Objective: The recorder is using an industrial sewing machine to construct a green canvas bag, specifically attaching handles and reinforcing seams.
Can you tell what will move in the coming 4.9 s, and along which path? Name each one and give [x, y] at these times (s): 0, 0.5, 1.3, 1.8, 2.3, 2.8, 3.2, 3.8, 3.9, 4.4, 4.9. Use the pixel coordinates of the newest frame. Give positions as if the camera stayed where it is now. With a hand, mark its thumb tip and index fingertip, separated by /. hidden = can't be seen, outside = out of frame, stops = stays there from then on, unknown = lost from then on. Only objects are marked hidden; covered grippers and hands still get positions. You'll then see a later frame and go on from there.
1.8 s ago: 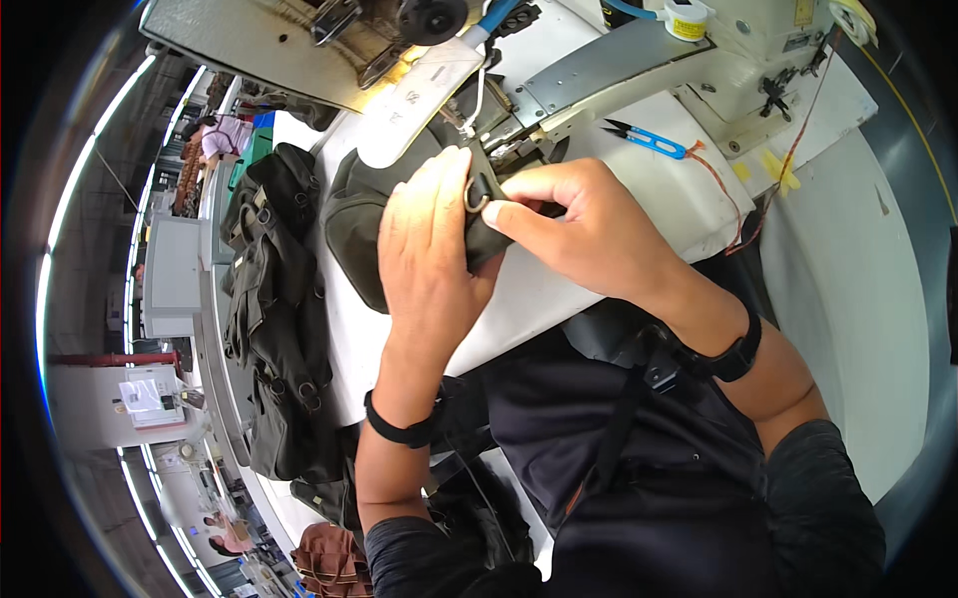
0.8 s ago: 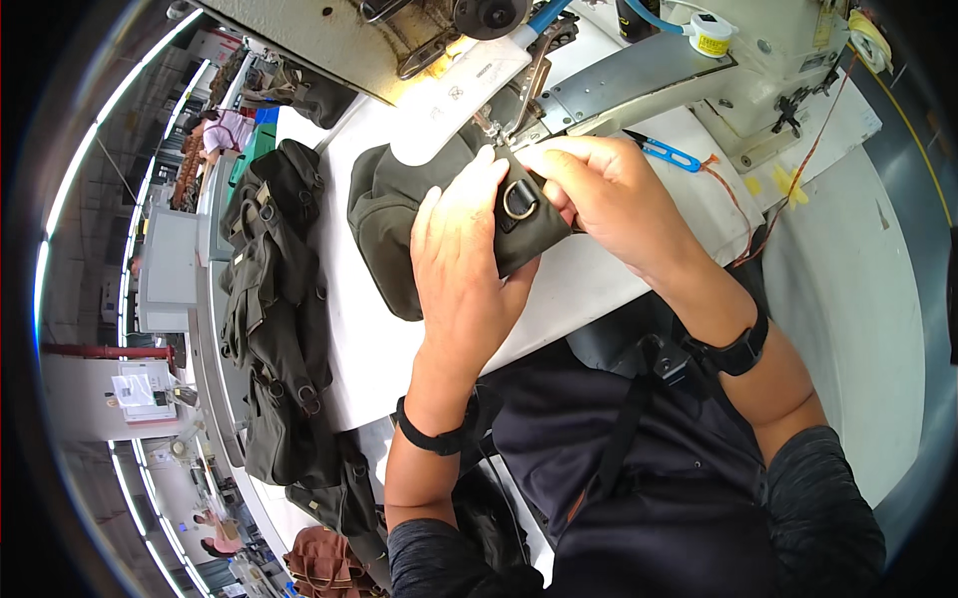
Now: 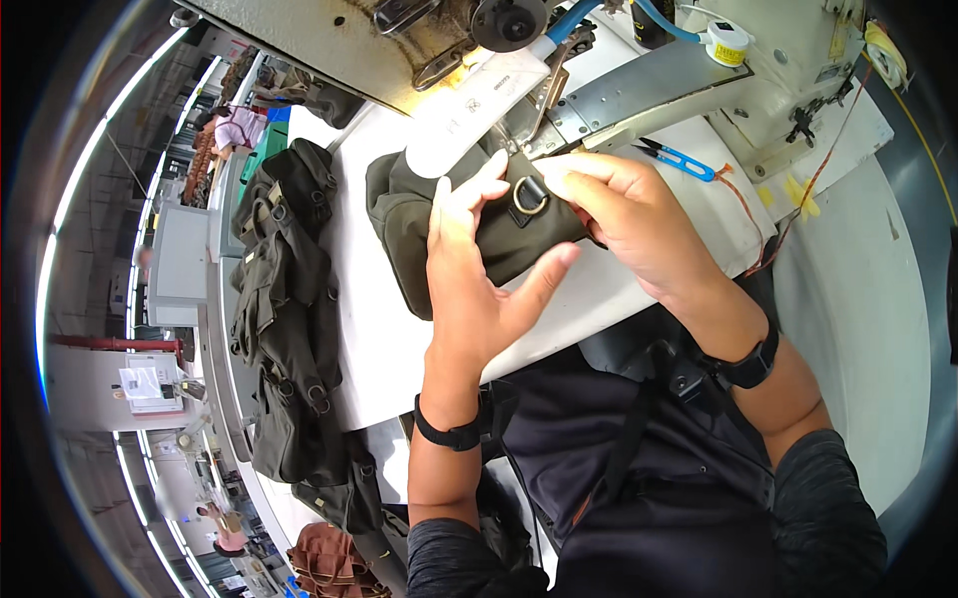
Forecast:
green canvas bag: [472, 224] [440, 211] [466, 213] [478, 198] [460, 189] [442, 189] [439, 184] [441, 182] [443, 180] [430, 188] [430, 189]
metal swing-arm seam guide: [546, 100] [546, 100] [546, 100] [546, 100] [546, 100] [546, 100] [546, 100] [548, 94] [532, 108] [532, 116] [529, 118]
left hand: [568, 253]/[507, 185] [535, 208]/[513, 187] [515, 179]/[504, 176] [490, 154]/[485, 153] [520, 244]/[520, 196] [515, 237]/[525, 177] [512, 230]/[520, 173] [496, 231]/[519, 164] [499, 230]/[519, 162] [511, 238]/[523, 168] [511, 240]/[521, 167]
right hand: [557, 175]/[529, 180] [560, 208]/[550, 211] [552, 199]/[539, 190] [547, 179]/[537, 174] [548, 195]/[532, 186] [557, 176]/[545, 190] [554, 158]/[556, 186] [566, 135]/[557, 153] [574, 104]/[581, 133] [555, 140]/[554, 140] [548, 138]/[551, 138]

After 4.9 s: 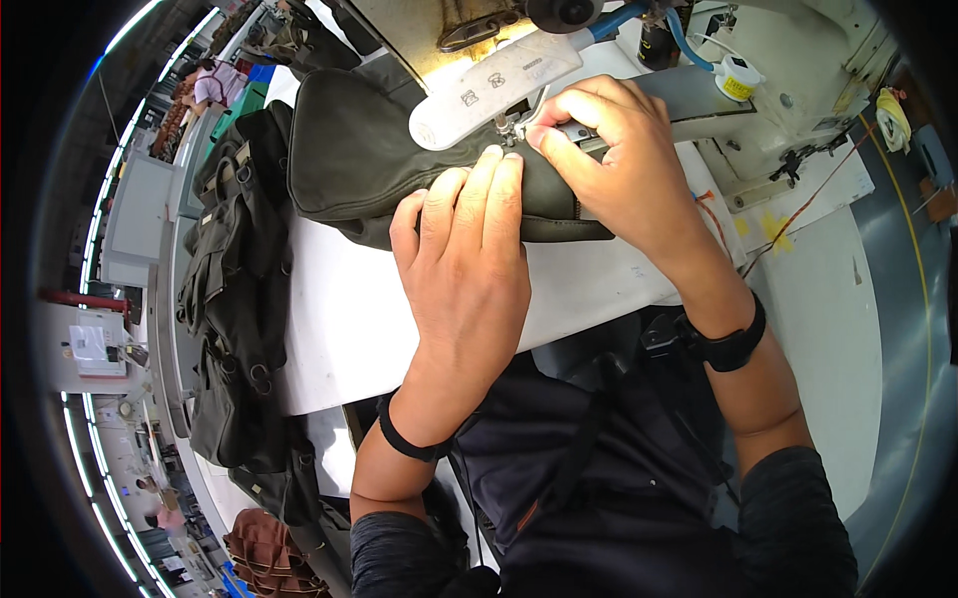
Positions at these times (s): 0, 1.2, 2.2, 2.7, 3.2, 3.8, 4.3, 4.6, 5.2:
green canvas bag: [412, 167] [406, 160] [414, 144] [508, 170] [508, 161] [500, 153] [497, 153] [490, 154] [490, 145]
metal swing-arm seam guide: [534, 111] [539, 110] [540, 101] [540, 102] [555, 82] [557, 79] [566, 87] stops
left hand: [486, 234]/[513, 160] [492, 233]/[515, 160] [514, 244]/[497, 171] [483, 200]/[495, 156] [503, 175]/[500, 150] [476, 164]/[468, 140] [499, 199]/[510, 177] [493, 202]/[503, 180] [502, 188]/[502, 164]
right hand: [544, 135]/[547, 135] [547, 123]/[546, 127] [543, 139]/[551, 137] [548, 123]/[553, 111] [531, 111]/[550, 118] [526, 115]/[545, 115] [564, 196]/[548, 184] [528, 185]/[507, 182] [522, 178]/[506, 182]

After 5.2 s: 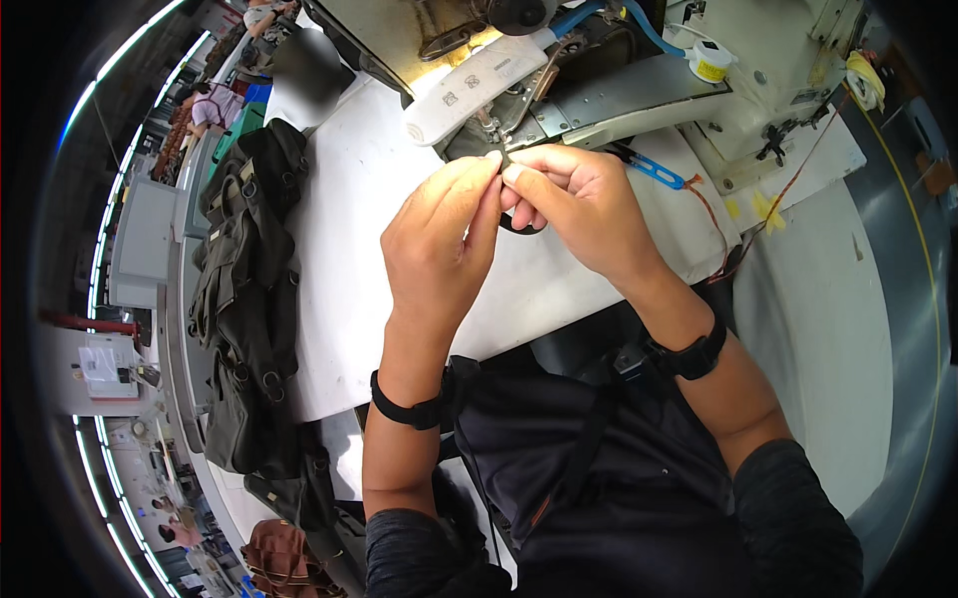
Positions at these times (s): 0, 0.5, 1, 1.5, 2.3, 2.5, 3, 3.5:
left hand: [494, 184]/[491, 161] [484, 170]/[477, 156] [475, 162]/[471, 150] [477, 185]/[487, 162] [482, 179]/[490, 167] [486, 182]/[493, 165] [485, 191]/[493, 167] [506, 209]/[505, 176]

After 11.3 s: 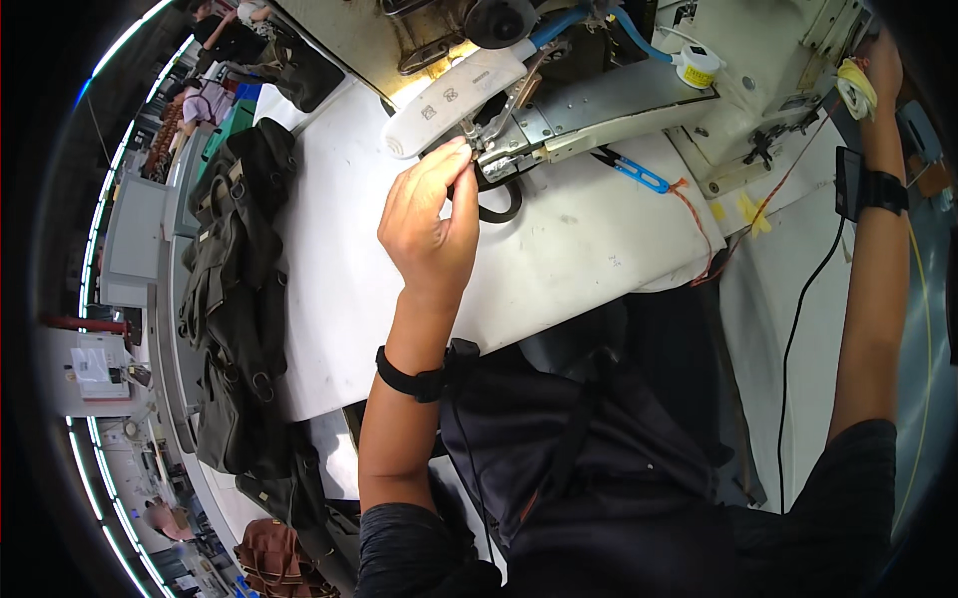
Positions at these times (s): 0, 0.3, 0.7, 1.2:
green canvas bag: [476, 157] [468, 158] [453, 150] [384, 169]
left hand: [466, 165]/[465, 151] [428, 194]/[444, 148] [435, 140]/[456, 95] [379, 229]/[370, 172]

